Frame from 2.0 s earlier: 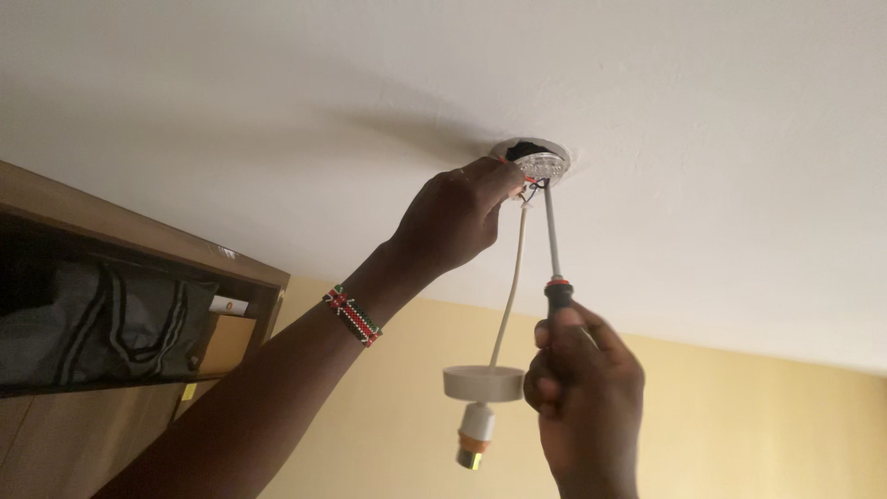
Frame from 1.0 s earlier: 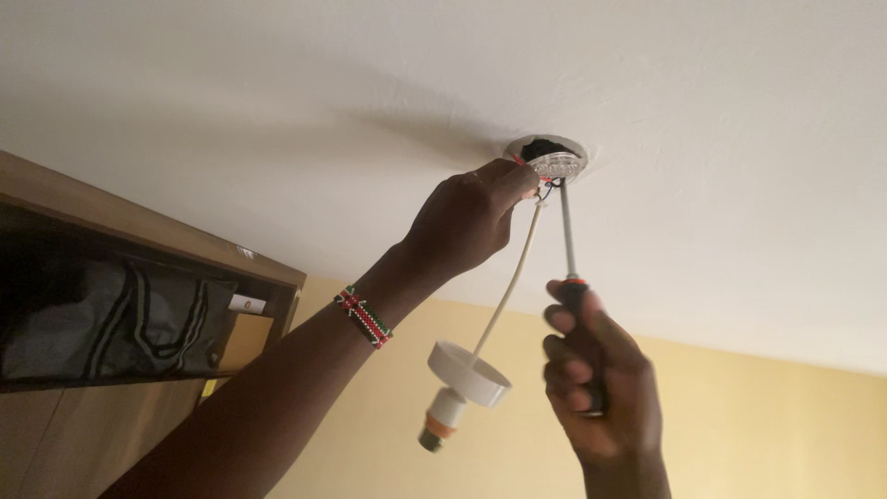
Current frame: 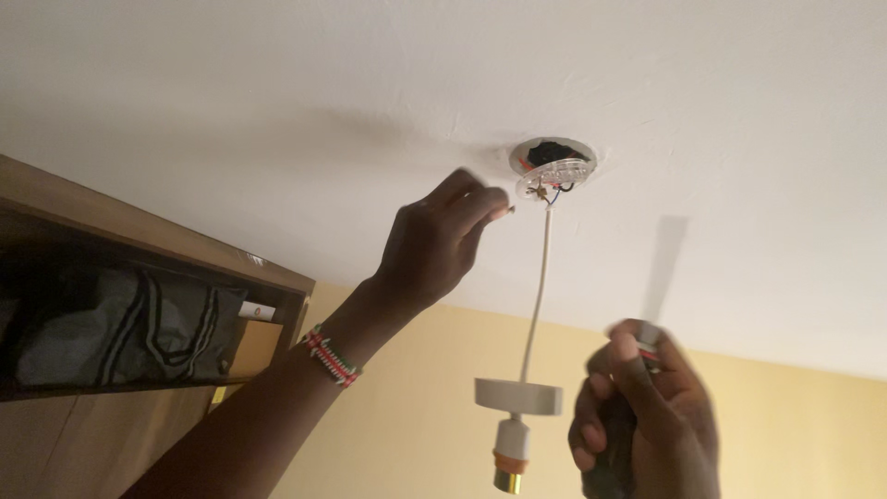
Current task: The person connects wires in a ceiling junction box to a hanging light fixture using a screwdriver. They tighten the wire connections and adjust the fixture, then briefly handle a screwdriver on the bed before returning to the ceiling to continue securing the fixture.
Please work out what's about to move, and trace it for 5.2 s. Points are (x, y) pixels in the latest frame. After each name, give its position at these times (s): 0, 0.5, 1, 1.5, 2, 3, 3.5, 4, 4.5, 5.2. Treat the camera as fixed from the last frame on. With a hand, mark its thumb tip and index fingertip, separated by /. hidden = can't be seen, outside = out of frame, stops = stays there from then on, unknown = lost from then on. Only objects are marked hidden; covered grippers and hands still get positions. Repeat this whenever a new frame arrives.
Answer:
screwdriver with black and red handle: (644, 353) (595, 236) (595, 239) (581, 218) (569, 216) (556, 211) (572, 188) (560, 184) (549, 188) (631, 427)
round light fixture base plate with wires: (554, 177) (554, 177) (554, 177) (539, 179) (534, 181) (534, 192) (535, 187) (535, 193) (528, 197) hidden
small brass screw: (509, 209) (520, 241) (523, 235) (519, 208) (512, 205) hidden hidden hidden hidden hidden
left hand: (490, 209)/(501, 206) (506, 229)/(509, 237) (505, 217)/(512, 211) (494, 195)/(503, 155) (494, 212)/(518, 150) (507, 203)/(515, 187) (507, 204)/(513, 177) (509, 204)/(515, 176) (506, 203)/(515, 179) (409, 322)/(416, 318)
right hand: (618, 332)/(601, 330) (533, 256)/(537, 235) (530, 251)/(536, 249) (526, 223)/(534, 221) (517, 218)/(524, 217) (512, 211)/(521, 205) (518, 200)/(543, 166) (520, 201)/(535, 171) (512, 199)/(524, 174) (616, 379)/(617, 389)

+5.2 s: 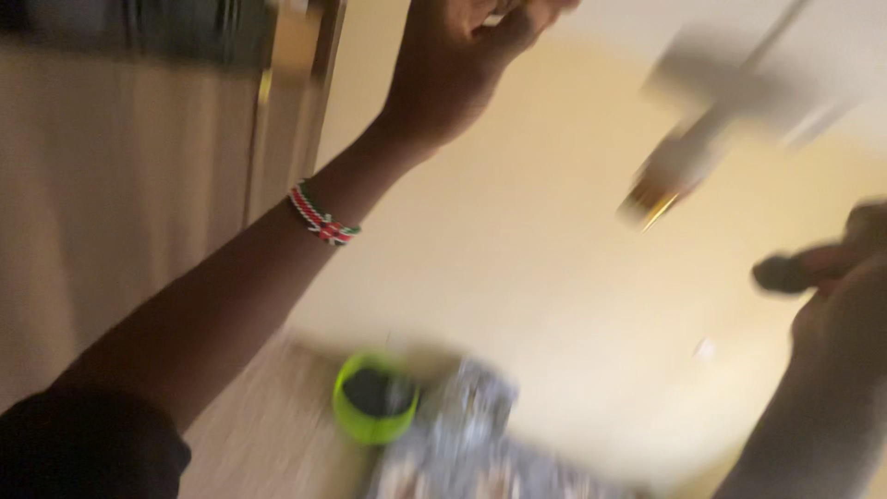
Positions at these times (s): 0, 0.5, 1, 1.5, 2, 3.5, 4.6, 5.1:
screwdriver with black and red handle: (825, 266) outside outside outside outside outside outside outside
left hand: (546, 18)/(555, 17) (345, 488)/(351, 490) outside outside outside outside outside outside
right hand: (852, 197)/(839, 211) outside outside outside outside outside outside outside

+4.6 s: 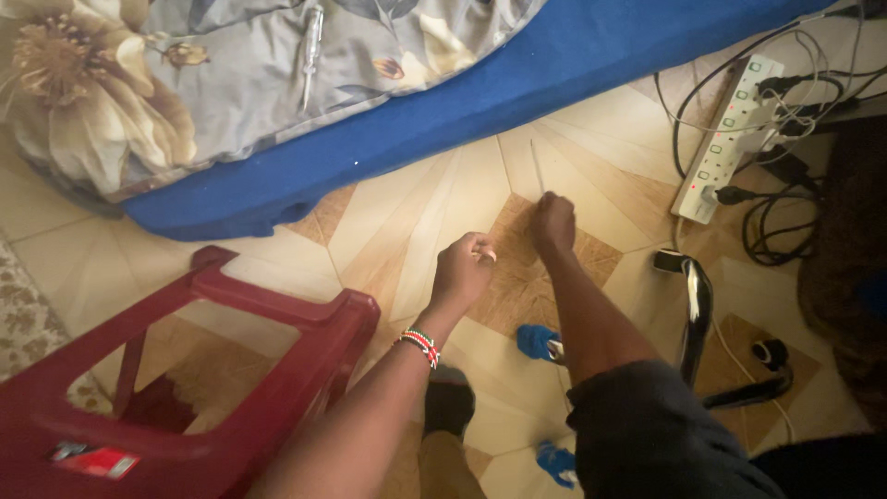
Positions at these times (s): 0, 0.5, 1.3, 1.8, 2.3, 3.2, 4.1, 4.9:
screwdriver with black and red handle: (543, 197) (538, 281) hidden hidden hidden hidden hidden hidden
left hand: (494, 251)/(490, 236) (418, 255)/(427, 237) unknown
right hand: (542, 197)/(542, 205) (477, 243)/(471, 237) unknown

